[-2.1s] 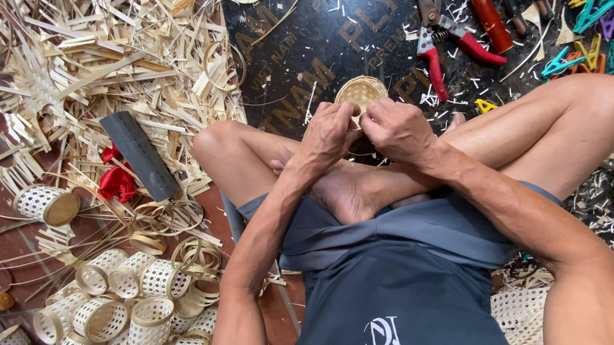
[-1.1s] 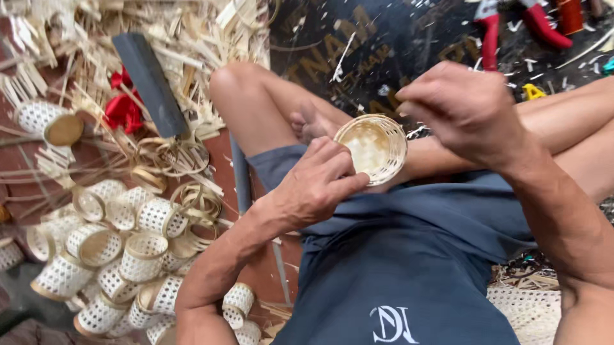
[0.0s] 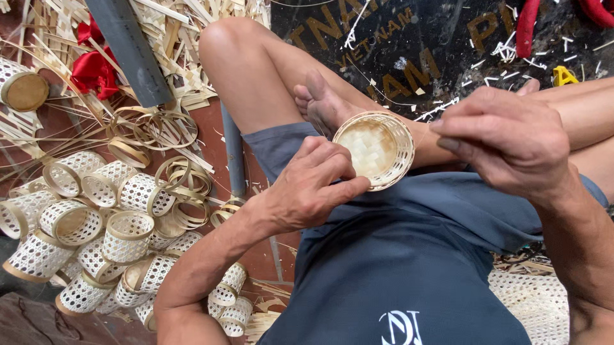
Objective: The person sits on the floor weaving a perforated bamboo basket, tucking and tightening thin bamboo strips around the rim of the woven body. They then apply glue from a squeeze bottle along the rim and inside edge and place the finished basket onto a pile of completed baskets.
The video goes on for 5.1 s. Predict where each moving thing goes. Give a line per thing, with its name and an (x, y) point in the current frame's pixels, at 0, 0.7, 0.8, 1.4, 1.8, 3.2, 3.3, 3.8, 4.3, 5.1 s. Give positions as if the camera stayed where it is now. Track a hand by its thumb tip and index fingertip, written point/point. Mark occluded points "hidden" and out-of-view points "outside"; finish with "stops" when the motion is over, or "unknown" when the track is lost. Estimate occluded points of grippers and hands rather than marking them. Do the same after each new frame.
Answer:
small perforated woven bamboo basket: (374, 150) (381, 145) (384, 148) (376, 172) (374, 166) (369, 163) stops
left hand: (347, 193)/(367, 182) (358, 201)/(370, 184) (360, 212)/(369, 193) (359, 221)/(355, 217) (356, 214)/(364, 191) (356, 196)/(358, 188) (357, 195)/(357, 189) (357, 204)/(368, 184) (357, 204)/(368, 184) (359, 210)/(372, 198)
right hand: (445, 133)/(447, 123) (414, 191)/(399, 175) (417, 196)/(402, 183) (412, 215)/(400, 203) (407, 212)/(390, 193) (386, 194)/(396, 190) (387, 192)/(396, 190) (399, 206)/(394, 194) (397, 203)/(386, 190) (393, 205)/(392, 194)

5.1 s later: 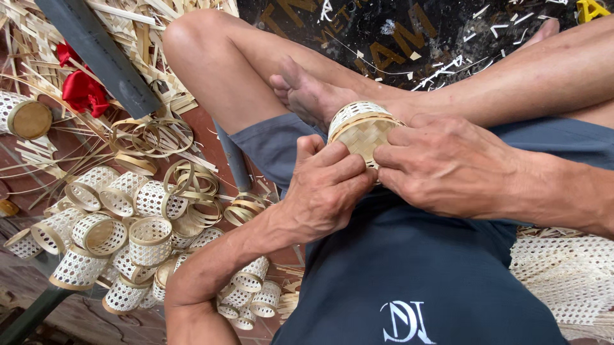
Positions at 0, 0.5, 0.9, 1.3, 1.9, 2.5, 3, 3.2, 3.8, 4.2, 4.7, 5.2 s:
small perforated woven bamboo basket: (365, 136) (371, 136) (383, 136) (388, 132) (379, 126) (365, 142) (357, 154) (366, 164) (368, 150) (379, 122) (349, 148) (346, 146)
left hand: (362, 192)/(374, 179) (356, 185)/(364, 171) (348, 174)/(349, 161) (355, 170)/(347, 155) (368, 182)/(356, 162) (343, 130)/(336, 104) (340, 149)/(333, 128) (344, 166)/(339, 160) (359, 144)/(348, 132) (333, 135)/(338, 112) (333, 140)/(321, 124) (333, 159)/(325, 144)
right hand: (399, 183)/(397, 171) (416, 179)/(403, 168) (404, 179)/(402, 170) (396, 182)/(405, 173) (413, 163)/(397, 137) (378, 112)/(379, 98) (374, 128)/(372, 117) (405, 151)/(401, 129) (390, 139)/(394, 122) (426, 102)/(415, 91) (388, 134)/(378, 120) (375, 167)/(374, 142)

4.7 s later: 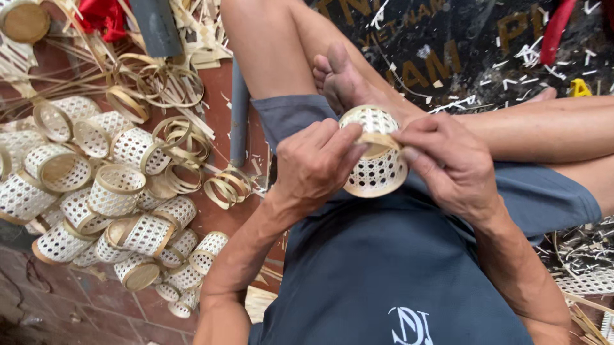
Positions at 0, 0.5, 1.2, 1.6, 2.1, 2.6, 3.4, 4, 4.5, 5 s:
small perforated woven bamboo basket: (372, 151) (371, 149) (373, 139) (415, 94) (443, 19) (443, 23) (445, 36) (418, 91) (416, 104) (398, 117)
left hand: (360, 140)/(359, 121) (352, 159)/(355, 141) (339, 148)/(337, 126) (381, 108)/(394, 76) outside (423, 2)/outside (442, 9)/outside (421, 59)/(420, 57) (375, 123)/(403, 104) (390, 134)/(403, 114)
right hand: (409, 149)/(404, 134) (390, 175)/(400, 151) (381, 175)/(403, 142) (447, 93)/(459, 77) outside outside (463, 13)/(470, 7) (433, 84)/(445, 74) (441, 157)/(460, 135) (422, 160)/(435, 145)

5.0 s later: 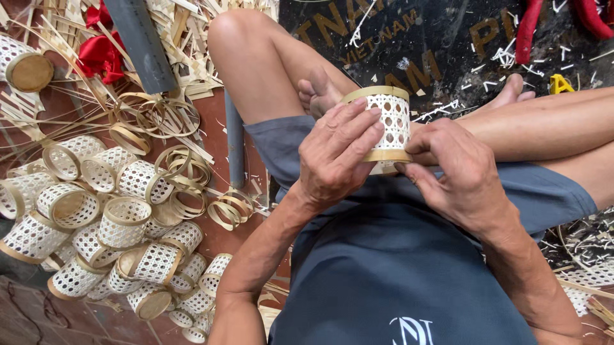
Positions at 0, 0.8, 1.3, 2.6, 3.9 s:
small perforated woven bamboo basket: (378, 127) (414, 72) (440, 58) (439, 48) (425, 63)
left hand: (373, 143)/(380, 124) (374, 81)/(369, 61) (400, 67)/(398, 48) (408, 64)/(398, 48) (389, 51)/(385, 46)
right hand: (407, 165)/(416, 150) (433, 93)/(447, 68) (450, 73)/(465, 40) (436, 72)/(463, 28) (445, 64)/(447, 48)

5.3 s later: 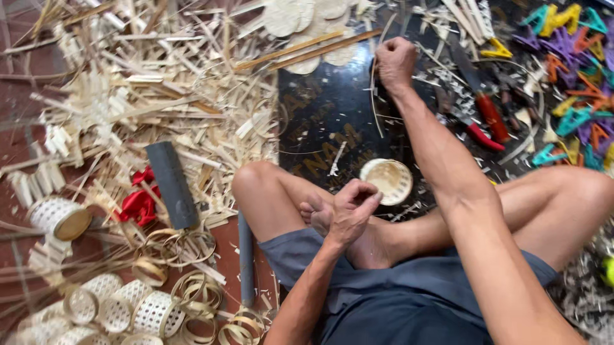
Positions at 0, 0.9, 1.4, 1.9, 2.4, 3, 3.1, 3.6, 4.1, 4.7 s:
long thin bamboo strip: hidden hidden (589, 85) (495, 195) (471, 245) (540, 277) (540, 281) (532, 246) (493, 244) (503, 214)
left hand: (378, 196)/(375, 195) (363, 196)/(360, 192) (376, 171)/(391, 172) (380, 152)/(378, 134) (405, 203)/(416, 202) (408, 289)/(413, 283) (388, 283)/(388, 277) (352, 237)/(351, 228) (357, 249)/(352, 241) (324, 207)/(324, 210)
right hand: (376, 29)/(375, 37) (527, 51)/(531, 44) outside (525, 226)/(536, 229) (500, 236)/(512, 233) (603, 170)/(588, 165) (574, 178)/(566, 175) (579, 219)/(580, 217) (504, 246)/(503, 233) (522, 230)/(511, 218)

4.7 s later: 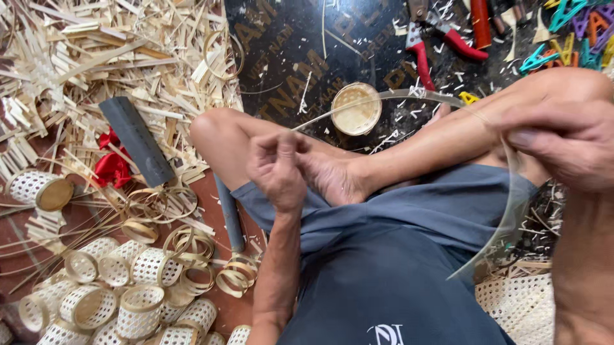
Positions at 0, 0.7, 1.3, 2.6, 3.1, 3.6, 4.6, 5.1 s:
small perforated woven bamboo basket: (356, 109) (356, 109) (356, 109) (367, 114) (373, 123) (377, 136) (376, 137) (359, 138)
long thin bamboo strip: (477, 113) (531, 120) (531, 180) (488, 131) (470, 137) (469, 144) (450, 177) (440, 168)
left hand: (286, 138)/(287, 140) (382, 152)/(388, 129) (394, 116)/(387, 111) (349, 111)/(343, 98) (360, 124)/(354, 104) (359, 121)/(361, 119) (368, 114)/(368, 114) (346, 122)/(341, 124)
right hand: (498, 129)/(487, 118) (535, 128)/(542, 111) (425, 111)/(428, 112) (410, 55)/(404, 53) (381, 102)/(371, 96) (374, 120)/(365, 115) (381, 110)/(379, 110) (353, 114)/(351, 112)

